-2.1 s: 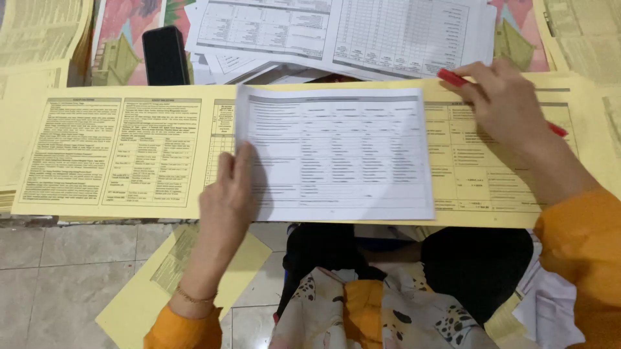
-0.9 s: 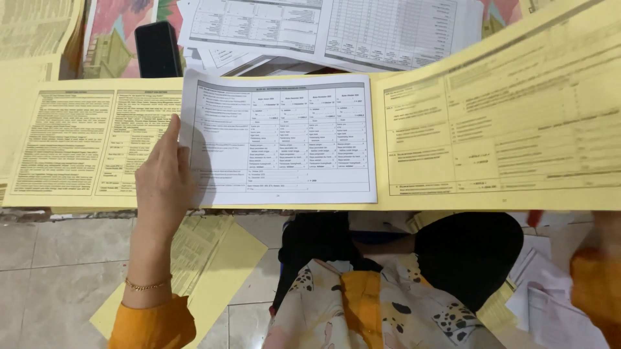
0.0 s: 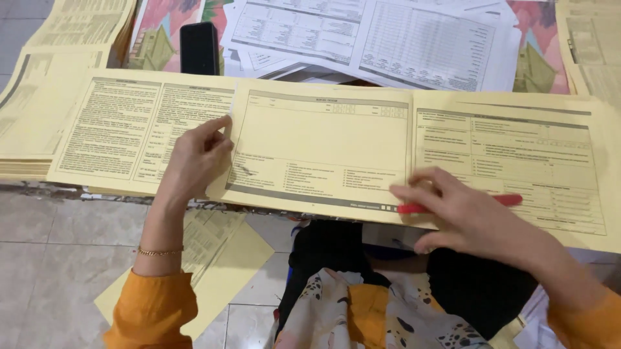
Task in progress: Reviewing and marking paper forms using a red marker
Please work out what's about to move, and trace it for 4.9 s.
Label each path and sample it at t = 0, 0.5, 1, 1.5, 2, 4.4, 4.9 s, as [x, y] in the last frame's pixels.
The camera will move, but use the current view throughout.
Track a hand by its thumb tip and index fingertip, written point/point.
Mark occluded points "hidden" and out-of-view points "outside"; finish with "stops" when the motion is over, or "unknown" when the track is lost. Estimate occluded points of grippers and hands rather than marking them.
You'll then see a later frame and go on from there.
red marker: [461, 205] [508, 238] [530, 238] [525, 251] [565, 275] hidden hidden
white printed form: hidden hidden hidden [331, 116] [437, 159] [359, 117] [359, 117]
long yellow form: [243, 143] [320, 162] [344, 156] [344, 140] [391, 152] [216, 320] [206, 295]
left hand: [230, 145]/[230, 120] [300, 139]/[314, 126] [298, 124]/[309, 106] [318, 146]/[318, 128] [368, 194]/[362, 136] outside [133, 315]/[139, 322]
right hand: [410, 244]/[394, 188] [475, 236]/[456, 218] [504, 225]/[481, 214] [456, 259]/[472, 229] [591, 259]/[591, 270] unknown

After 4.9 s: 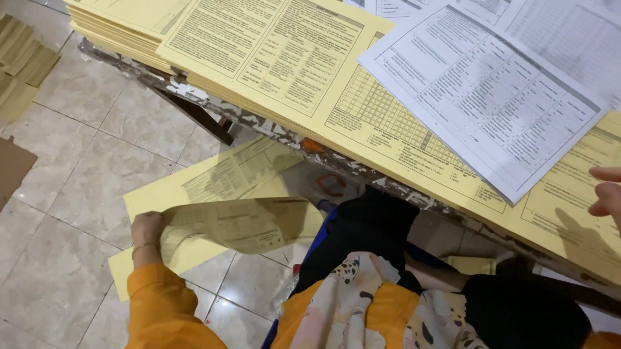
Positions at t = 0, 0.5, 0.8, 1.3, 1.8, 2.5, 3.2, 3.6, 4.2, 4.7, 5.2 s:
red marker: hidden hidden [613, 207] [586, 184] [596, 218] outside outside outside outside [542, 181] [494, 200]
white printed form: [483, 100] [483, 100] [483, 100] [483, 100] [474, 91] [415, 101] [408, 109] [413, 116] [414, 111] [326, 136] [333, 134]
long yellow form: [238, 225] [194, 188] [209, 183] [325, 196] stops
long yellow form: [398, 116] [398, 116] [398, 116] [398, 116] [398, 116] [398, 116] [413, 126] [421, 126] [419, 126] [335, 83] [352, 84]
left hand: [165, 218]/[168, 226] [124, 204]/[129, 200] [147, 194]/[153, 191] [107, 113]/[114, 98] [428, 14]/[411, 21] [352, 42]/[341, 45] [348, 52]/[337, 53] [352, 54]/[342, 54] [354, 50]/[352, 47] [356, 49]/[364, 49] [370, 33]/[381, 43]

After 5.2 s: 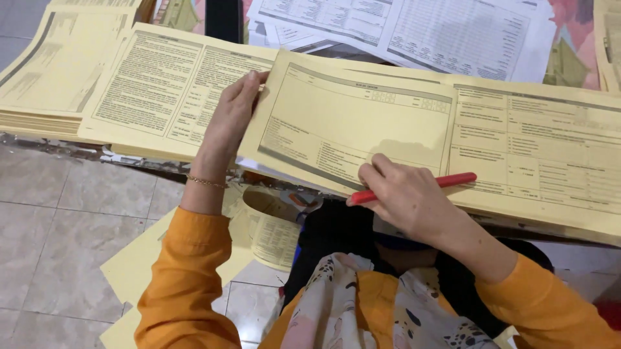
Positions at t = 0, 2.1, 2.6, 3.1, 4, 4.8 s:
red marker: [412, 189] hidden outside [546, 200] [567, 204] outside
long yellow form: [272, 114] hidden outside stops
white printed form: [393, 21] [393, 21] [395, 18] [395, 21] [382, 12] [376, 16]
left hand: [260, 75]/[277, 78] [433, 222]/[474, 182] [365, 56]/[372, 39] [380, 59]/[388, 51] [370, 51]/[370, 38] [445, 24]/outside

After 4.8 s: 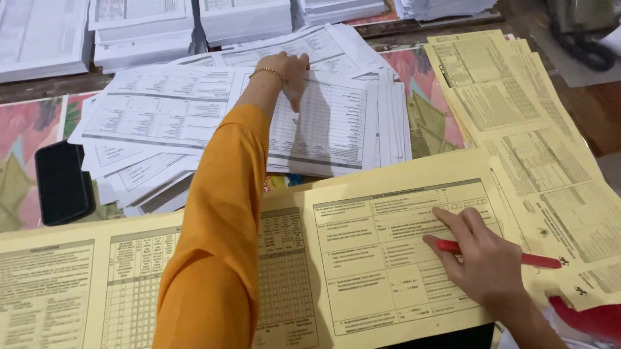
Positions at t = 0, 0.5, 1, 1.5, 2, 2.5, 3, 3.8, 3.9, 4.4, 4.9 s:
red marker: [497, 254] [496, 249] outside [507, 347] [527, 348] outside outside [394, 292] [390, 295] [392, 228] [484, 160]
white printed form: [235, 116] [235, 153] [236, 228] [284, 332] [297, 308] [321, 300] outside [228, 318] [227, 319] [243, 302] [157, 297]
right hand: [426, 238]/[436, 212] [437, 227]/[437, 207] outside/[363, 326] [483, 296]/[509, 318] [529, 275]/[532, 280] unknown

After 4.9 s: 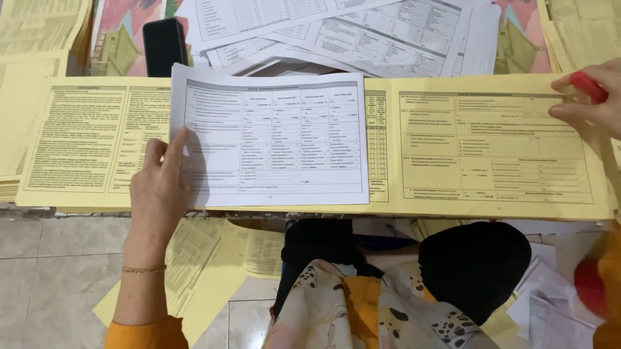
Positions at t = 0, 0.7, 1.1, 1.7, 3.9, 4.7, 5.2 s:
red marker: [588, 87] [557, 185] [540, 238] [400, 162] hidden hidden hidden
white printed form: [270, 139] [284, 145] [297, 140] [297, 213] hidden hidden hidden
long yellow form: [306, 145] [308, 145] [310, 145] [225, 144] [602, 28] stops
white printed form: [325, 8] [325, 8] [325, 8] [325, 8] [381, 15] [422, 146] [440, 147]
left hand: [164, 169]/[182, 133] [184, 164]/[199, 132] [196, 160]/[207, 122] [198, 146]/[210, 137] [383, 20]/[400, 2] [237, 202]/[259, 183] [248, 162]/[244, 139]

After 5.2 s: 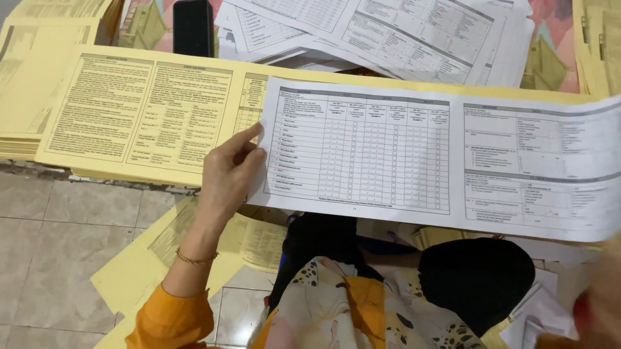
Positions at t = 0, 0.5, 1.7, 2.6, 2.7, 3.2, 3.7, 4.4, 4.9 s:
red marker: hidden [337, 213] [508, 120] [602, 94] [597, 92] outside outside outside [437, 162]
white printed form: [456, 157] [366, 151] [371, 150] [312, 133] [311, 133] [310, 134] [308, 132] [309, 132] [284, 129]
long yellow form: [315, 131] [315, 131] [315, 131] [315, 131] [323, 142] [323, 142] [323, 137] [327, 139] [305, 130]
left hand: [259, 153]/[258, 129] [274, 159]/[270, 134] [253, 169]/[269, 130] [210, 137]/[208, 112] [210, 135]/[208, 112] [210, 136]/[207, 113] [209, 136]/[206, 111] [208, 135]/[206, 113] [219, 131]/[222, 106]
right hand: [587, 213]/[583, 201] [287, 209]/[291, 204] [466, 97]/[462, 85] [566, 126]/[579, 103] [562, 127]/[576, 105] outside [608, 153]/[619, 152] outside/[620, 157] [373, 150]/[394, 105]

